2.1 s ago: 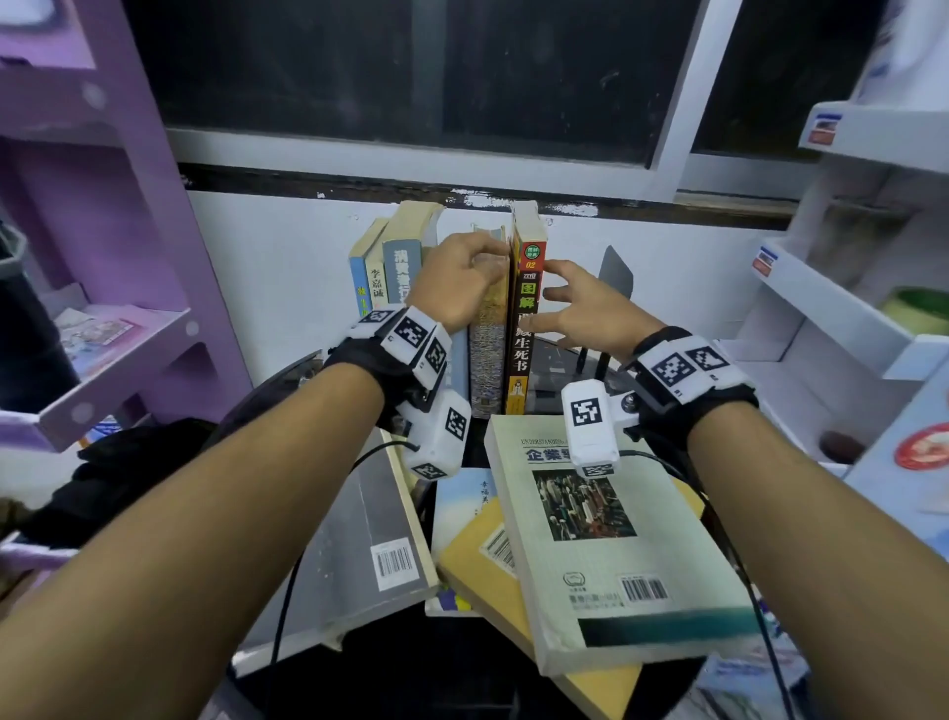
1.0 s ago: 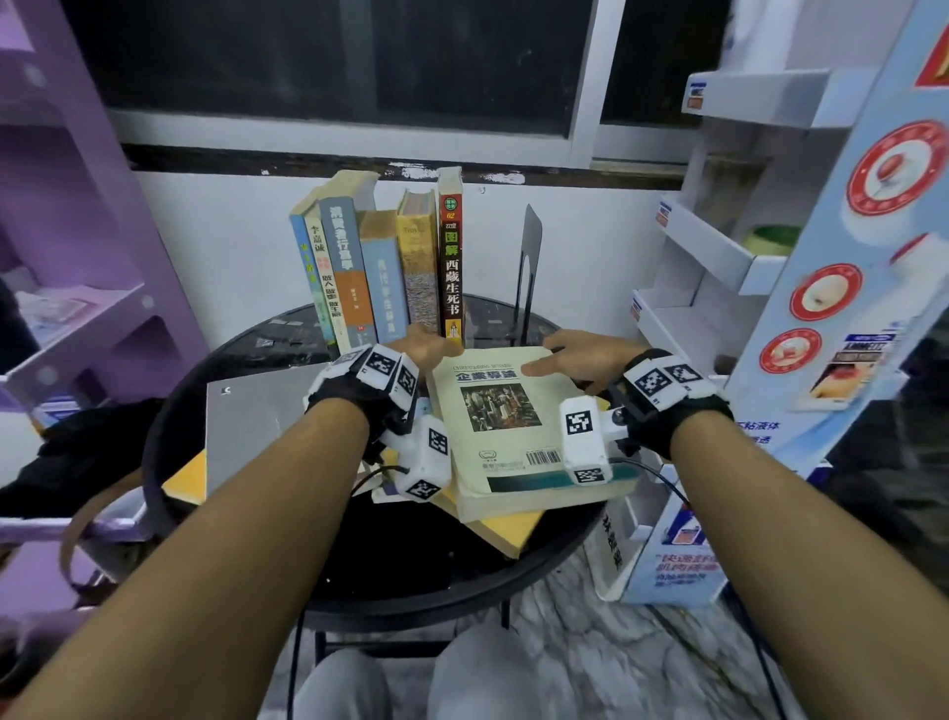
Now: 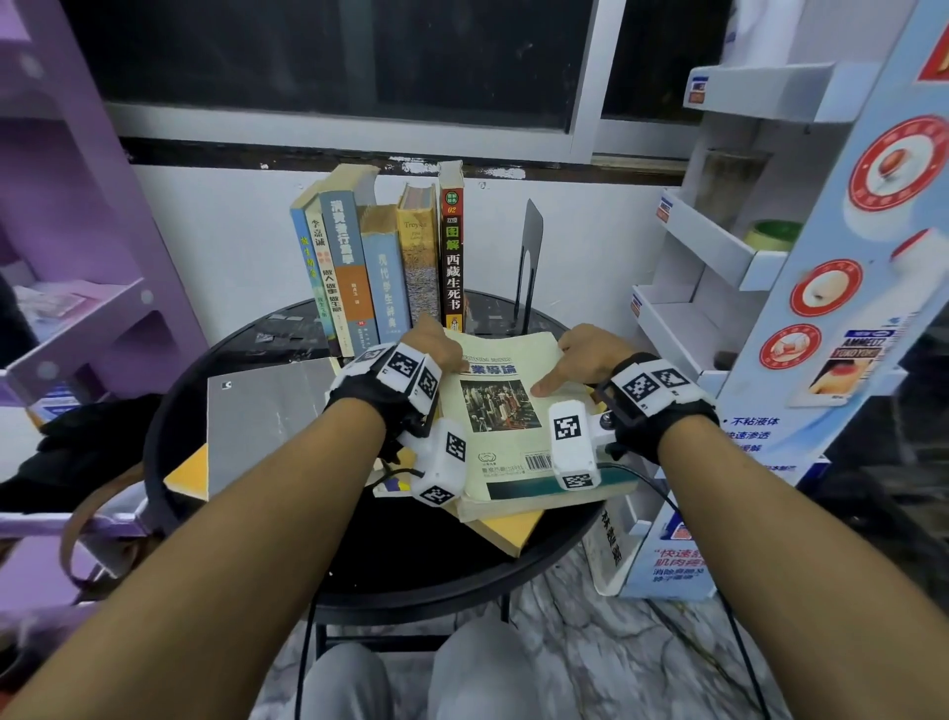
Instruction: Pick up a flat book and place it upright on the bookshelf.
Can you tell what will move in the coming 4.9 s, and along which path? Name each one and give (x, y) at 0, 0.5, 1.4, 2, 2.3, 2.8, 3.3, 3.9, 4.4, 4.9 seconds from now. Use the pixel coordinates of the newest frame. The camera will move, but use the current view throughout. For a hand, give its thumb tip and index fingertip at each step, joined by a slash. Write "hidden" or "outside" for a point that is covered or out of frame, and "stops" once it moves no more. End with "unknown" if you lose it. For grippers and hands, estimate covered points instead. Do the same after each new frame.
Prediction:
pale green book with photo cover: (512, 422) (527, 394) (531, 309) (512, 317) (508, 325) (512, 322) (517, 285) (496, 244) (480, 254) (478, 265)
left hand: (464, 362)/(428, 334) (486, 322)/(464, 283) (488, 208)/(466, 197) (476, 206)/(471, 188) (481, 205)/(481, 181) (461, 194)/(455, 171) (465, 181)/(444, 165) (471, 182)/(458, 179) stops
right hand: (532, 393)/(551, 377) (540, 365)/(555, 354) (572, 222)/(616, 190) (533, 214)/(552, 184) (519, 238)/(540, 200) (531, 237)/(551, 190) (529, 206)/(540, 172) (501, 181)/(518, 151) (467, 189)/(481, 171) (456, 220)/(472, 192)

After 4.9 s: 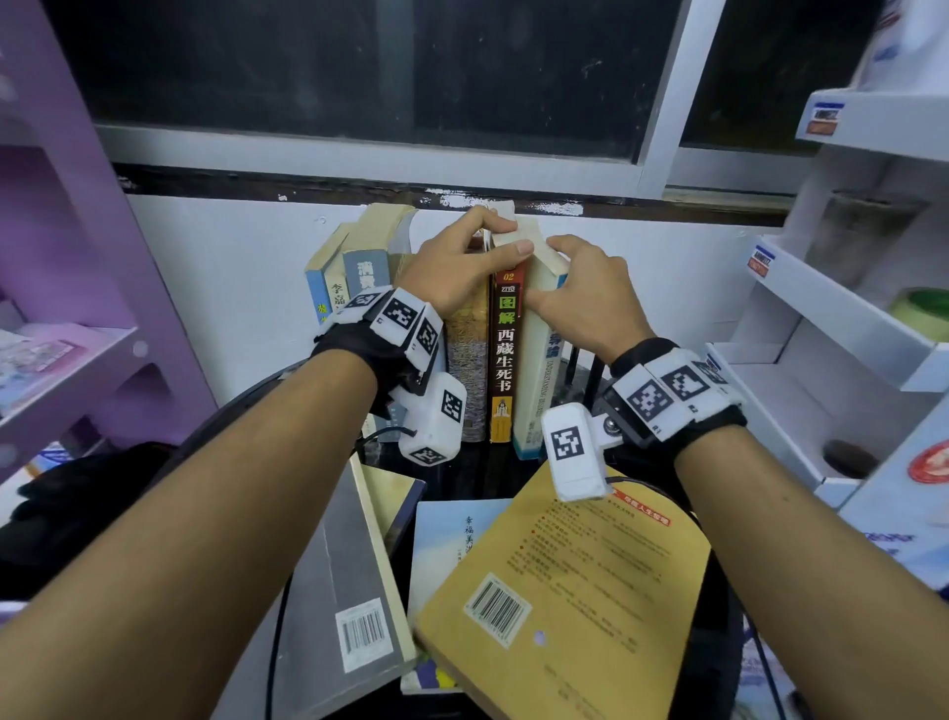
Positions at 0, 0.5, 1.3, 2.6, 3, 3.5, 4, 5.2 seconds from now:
pale green book with photo cover: (541, 341) (534, 345) (528, 339) (537, 349) (528, 355) stops
gray book: (323, 594) (323, 594) (323, 594) (323, 594) (323, 594) (308, 562) (311, 551) (289, 441)
left hand: (538, 240)/(520, 235) (536, 240)/(519, 237) (530, 239)/(514, 241) (494, 272)/(490, 254) (389, 351)/(390, 331) (298, 478)/(267, 449) (261, 515)/(221, 493) (210, 390)/(154, 340)
right hand: (518, 287)/(536, 248) (515, 363)/(550, 237) (507, 349)/(540, 233) (524, 355)/(547, 278) (461, 424)/(507, 348) (327, 511)/(388, 444) (302, 541)/(371, 504) (296, 422)/(366, 373)

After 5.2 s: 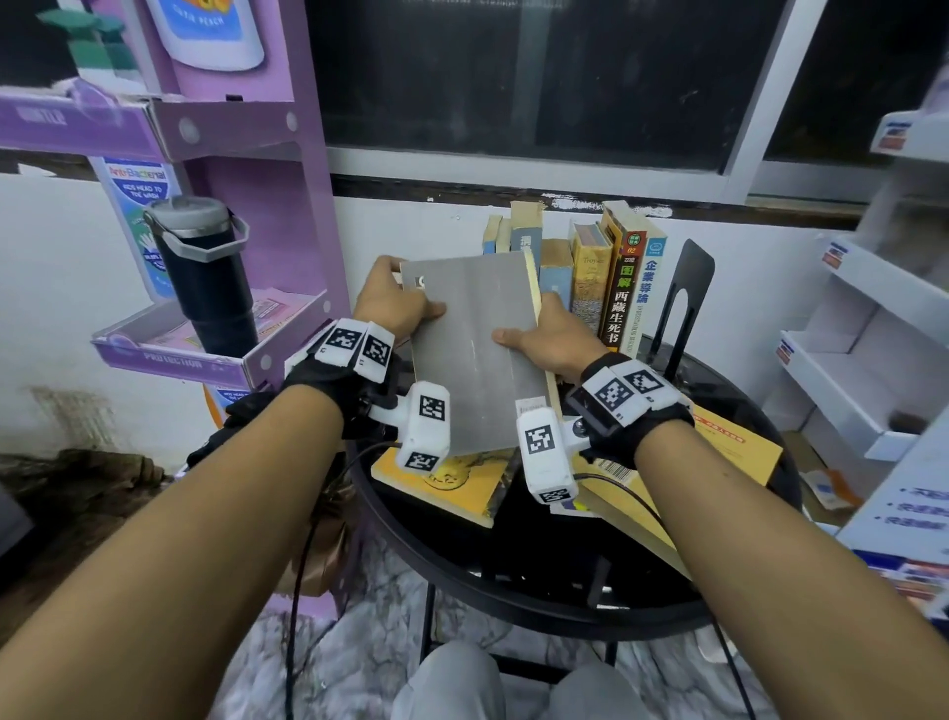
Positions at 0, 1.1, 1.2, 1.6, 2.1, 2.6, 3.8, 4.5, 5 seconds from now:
gray book: (474, 350) (487, 357) (483, 358) (475, 363) (541, 349) (669, 351) (703, 313) (670, 304) (660, 308)
left hand: (443, 306)/(418, 272) (461, 280)/(449, 264) (460, 282)/(454, 269) (452, 281)/(453, 265) (509, 247)/(512, 246) (639, 227)/(625, 221) (673, 241)/(652, 220) (662, 243)/(634, 211) (660, 243)/(637, 211)
right hand: (494, 329)/(529, 308) (511, 306)/(512, 276) (500, 310)/(499, 273) (486, 305)/(479, 277) (567, 277)/(559, 249) (712, 283)/(706, 253) (725, 256)/(723, 242) (669, 250)/(679, 223) (655, 251)/(662, 231)

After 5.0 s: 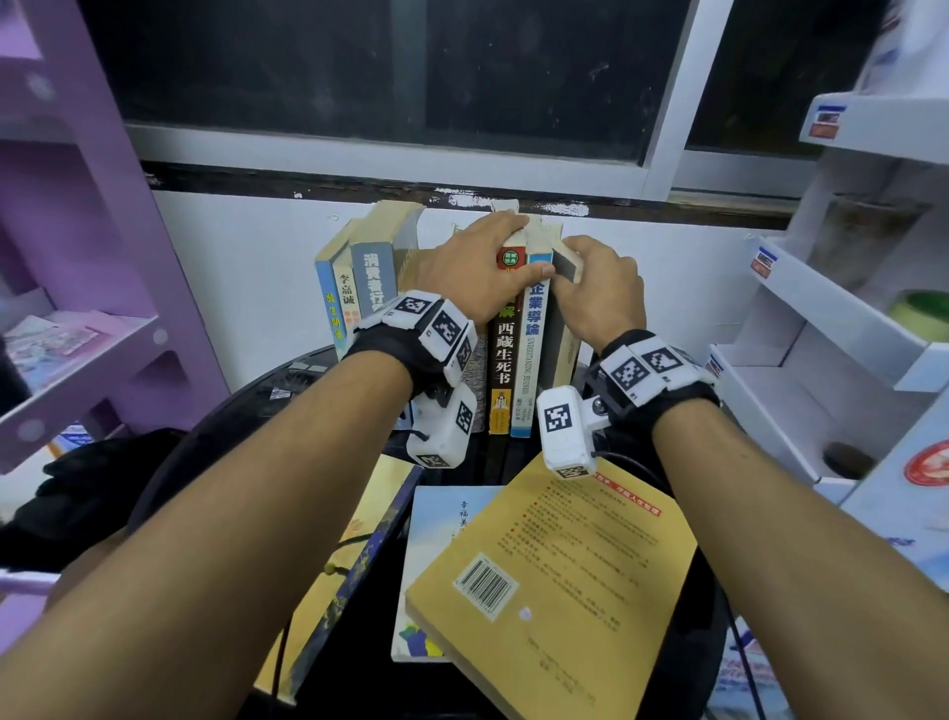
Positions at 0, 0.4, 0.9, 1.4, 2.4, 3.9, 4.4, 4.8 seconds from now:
gray book: (559, 341) (556, 345) (555, 343) (548, 339) (543, 338) (640, 489) stops
yellow book with red banner and barcode: (556, 588) (556, 588) (556, 588) (556, 588) (556, 588) (568, 554) (566, 563) (568, 579)
left hand: (549, 260)/(524, 216) (550, 259)/(524, 214) (551, 257)/(525, 214) (550, 257)/(523, 216) (545, 258)/(523, 212) (556, 492)/(506, 439) (560, 553)/(536, 516) (563, 565)/(531, 495)
right hand: (550, 268)/(561, 240) (543, 293)/(552, 256) (541, 382)/(542, 284) (530, 380)/(537, 291) (527, 385)/(541, 294) (622, 515)/(662, 500) (606, 546)/(651, 533) (615, 570)/(647, 545)

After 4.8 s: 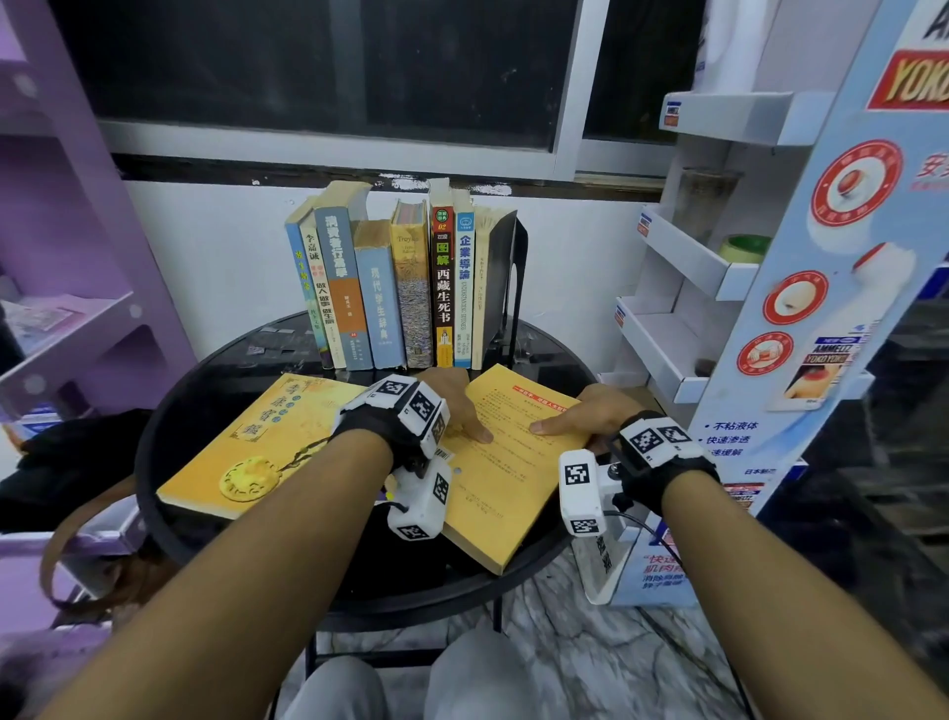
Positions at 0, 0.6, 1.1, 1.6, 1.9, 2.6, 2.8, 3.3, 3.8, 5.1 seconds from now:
yellow book with red banner and barcode: (501, 460) (504, 410) (492, 340) (487, 338) (469, 341) (456, 349) (469, 350) (528, 333) (548, 307) (501, 257)
left hand: (491, 435)/(468, 398) (483, 395)/(477, 355) (477, 351)/(436, 274) (467, 293)/(435, 256) (447, 290)/(427, 260) (434, 294)/(421, 253) (445, 292)/(432, 252) (446, 212)/(436, 188) (494, 212)/(458, 180) (487, 224)/(448, 194)
right hand: (529, 436)/(556, 427) (526, 372)/(566, 342) (520, 307)/(557, 237) (518, 277)/(554, 241) (495, 262)/(516, 227) (459, 282)/(464, 213) (475, 277)/(480, 212) (539, 252)/(551, 197) (556, 238)/(570, 190) (497, 220)/(515, 180)

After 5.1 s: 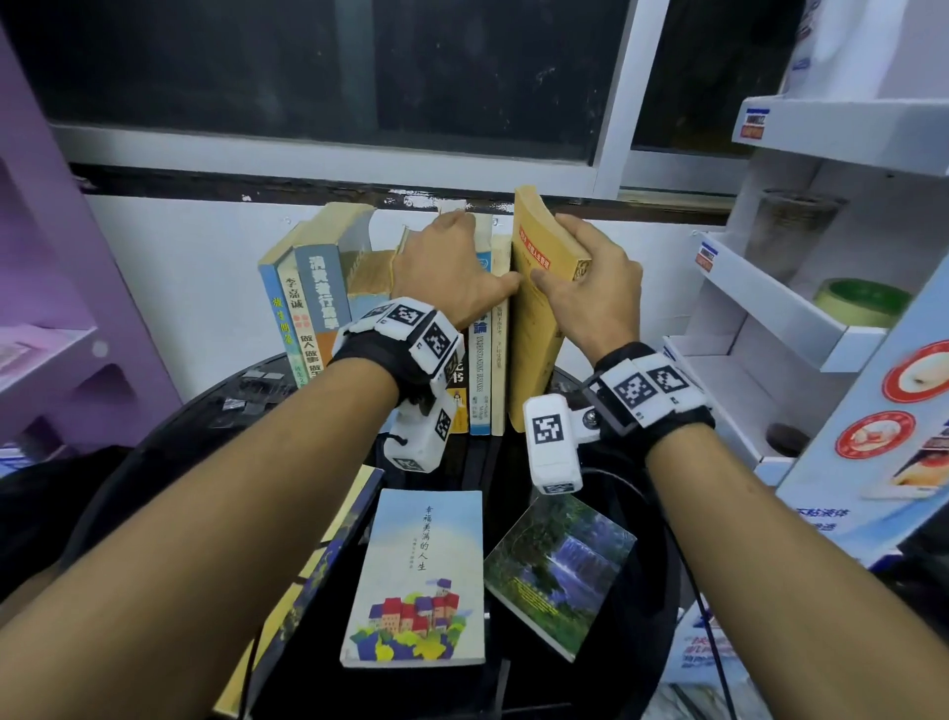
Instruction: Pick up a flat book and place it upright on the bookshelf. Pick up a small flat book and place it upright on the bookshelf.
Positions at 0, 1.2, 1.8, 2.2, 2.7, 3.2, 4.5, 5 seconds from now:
yellow book with red banner and barcode: (538, 312) (517, 322) (516, 326) (517, 326) (519, 326) (519, 335) stops
small book with colorful houses cover: (421, 573) (421, 573) (421, 573) (421, 573) (421, 573) (421, 573) (428, 563) (426, 554)
left hand: (521, 267)/(472, 226) (518, 271)/(474, 231) (519, 269)/(474, 227) (519, 268)/(473, 226) (506, 272)/(480, 238) (466, 340)/(463, 304) (421, 559)/(424, 480) (419, 543)/(421, 472)
right hand: (535, 263)/(560, 211) (501, 340)/(529, 230) (498, 351)/(517, 262) (497, 350)/(515, 268) (505, 351)/(519, 298) (495, 402)/(514, 350) (444, 558)/(458, 497) (443, 536)/(450, 471)

